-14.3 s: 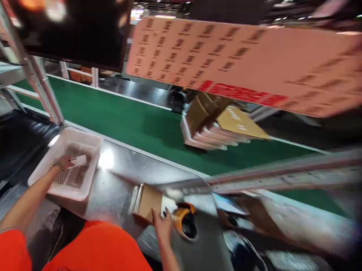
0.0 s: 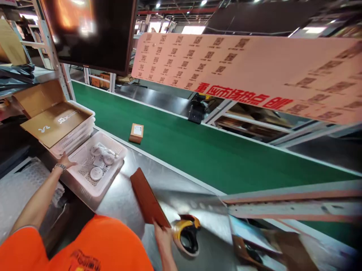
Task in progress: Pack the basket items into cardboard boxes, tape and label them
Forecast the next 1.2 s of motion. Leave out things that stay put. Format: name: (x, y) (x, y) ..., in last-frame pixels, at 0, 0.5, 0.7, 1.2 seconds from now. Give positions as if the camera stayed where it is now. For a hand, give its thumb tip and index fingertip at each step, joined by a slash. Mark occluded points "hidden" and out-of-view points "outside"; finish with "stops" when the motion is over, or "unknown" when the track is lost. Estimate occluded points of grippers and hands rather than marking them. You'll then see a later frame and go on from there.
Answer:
long brown folding carton: (149, 199) (142, 210) (141, 207) (148, 203)
left hand: (75, 165)/(67, 154) (130, 181)/(121, 169) (136, 181)/(131, 174) (139, 197)/(137, 179)
right hand: (156, 214)/(153, 220) (150, 220)/(150, 223) (159, 223)/(156, 219) (167, 210)/(163, 202)

